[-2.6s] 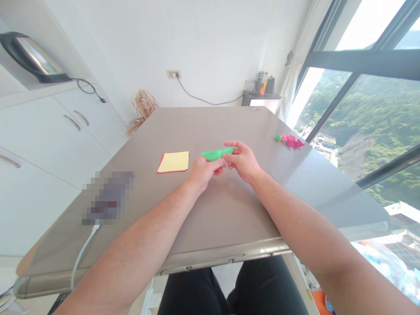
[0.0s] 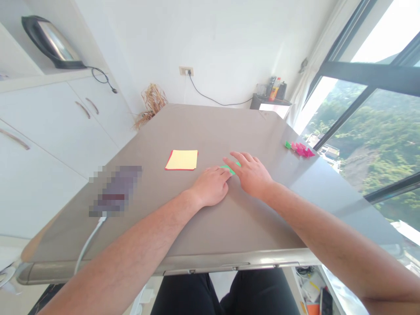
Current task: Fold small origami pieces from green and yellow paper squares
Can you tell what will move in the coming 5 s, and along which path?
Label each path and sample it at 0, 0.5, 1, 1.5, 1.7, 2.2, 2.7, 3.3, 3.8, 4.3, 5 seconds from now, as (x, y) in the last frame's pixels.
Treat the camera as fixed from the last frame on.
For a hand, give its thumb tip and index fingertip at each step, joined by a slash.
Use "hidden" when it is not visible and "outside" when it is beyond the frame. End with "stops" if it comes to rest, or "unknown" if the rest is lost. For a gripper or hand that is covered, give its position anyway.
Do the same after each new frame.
right hand: (241, 173)/(225, 160) (243, 168)/(237, 169) (237, 166)/(237, 167) (236, 166)/(238, 167) (236, 166)/(238, 167) (237, 167)/(237, 167) (236, 167)/(237, 167) (235, 168)/(236, 167) (236, 167)/(237, 166) (236, 167)/(237, 164) (235, 170)/(235, 168)

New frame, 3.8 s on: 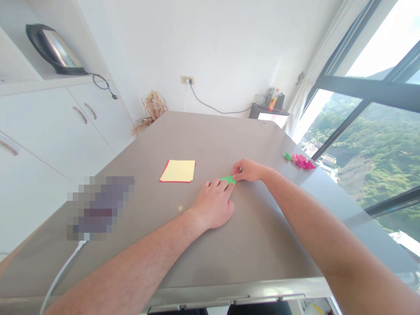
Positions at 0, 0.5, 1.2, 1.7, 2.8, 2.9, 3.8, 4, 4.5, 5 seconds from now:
green folded origami paper: (229, 180) (229, 180) (231, 178) (230, 185) (229, 164) (223, 166) (222, 167) (223, 166) (224, 167) (218, 166)
left hand: (230, 200)/(234, 188) (230, 199)/(233, 187) (229, 199)/(233, 184) (224, 192)/(231, 182) (221, 165)/(219, 164) (223, 166)/(220, 167) (223, 168)/(218, 170) (222, 169)/(219, 169) (223, 169)/(220, 169) (225, 168)/(223, 168)
right hand: (236, 178)/(236, 178) (235, 179)/(237, 176) (234, 182)/(235, 180) (235, 184)/(235, 181) (232, 172)/(232, 156) (227, 175)/(225, 156) (226, 169)/(231, 174) (229, 165)/(232, 174) (230, 166)/(231, 160) (227, 172)/(229, 165)

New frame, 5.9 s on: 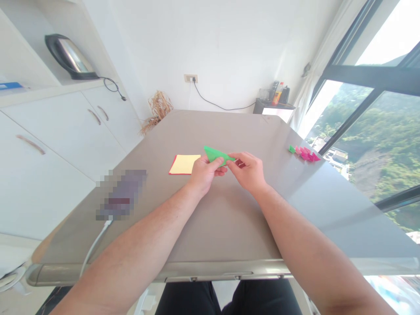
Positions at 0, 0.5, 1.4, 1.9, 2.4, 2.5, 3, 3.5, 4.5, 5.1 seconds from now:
green folded origami paper: (219, 156) (218, 155) (224, 158) (226, 159) (227, 164) (227, 164) (226, 167) (227, 170) (228, 163) (227, 163)

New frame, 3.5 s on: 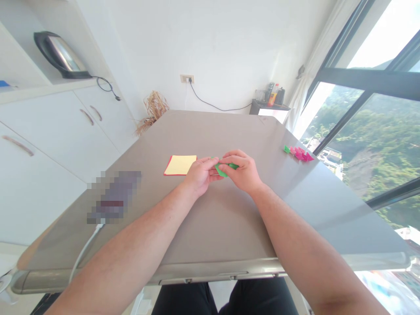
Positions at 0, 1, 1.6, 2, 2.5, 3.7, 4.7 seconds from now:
left hand: (221, 158)/(218, 164) (223, 159)/(222, 161) (220, 161)/(221, 154) stops
right hand: (221, 166)/(219, 165) (227, 163)/(228, 159) (228, 161)/(226, 158) stops

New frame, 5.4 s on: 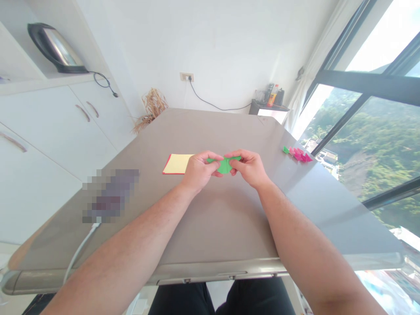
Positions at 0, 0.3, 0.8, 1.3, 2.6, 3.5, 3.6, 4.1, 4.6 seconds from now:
left hand: (224, 163)/(223, 160) (221, 162)/(221, 158) (216, 161)/(213, 157) (223, 159)/(216, 157) (223, 160)/(219, 160) (219, 155)/(219, 158) (220, 155)/(219, 158) (219, 153)/(218, 160) (222, 157)/(219, 161)

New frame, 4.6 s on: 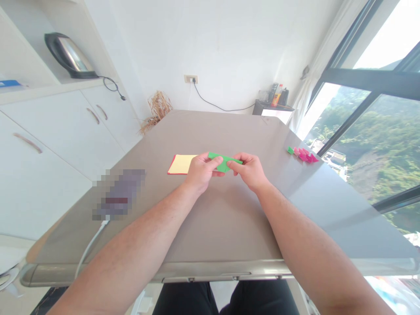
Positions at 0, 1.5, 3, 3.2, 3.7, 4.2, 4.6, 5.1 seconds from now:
green folded origami paper: (224, 163) (224, 162) (225, 161) (225, 164) (227, 164) (226, 166) (226, 166) (228, 172)

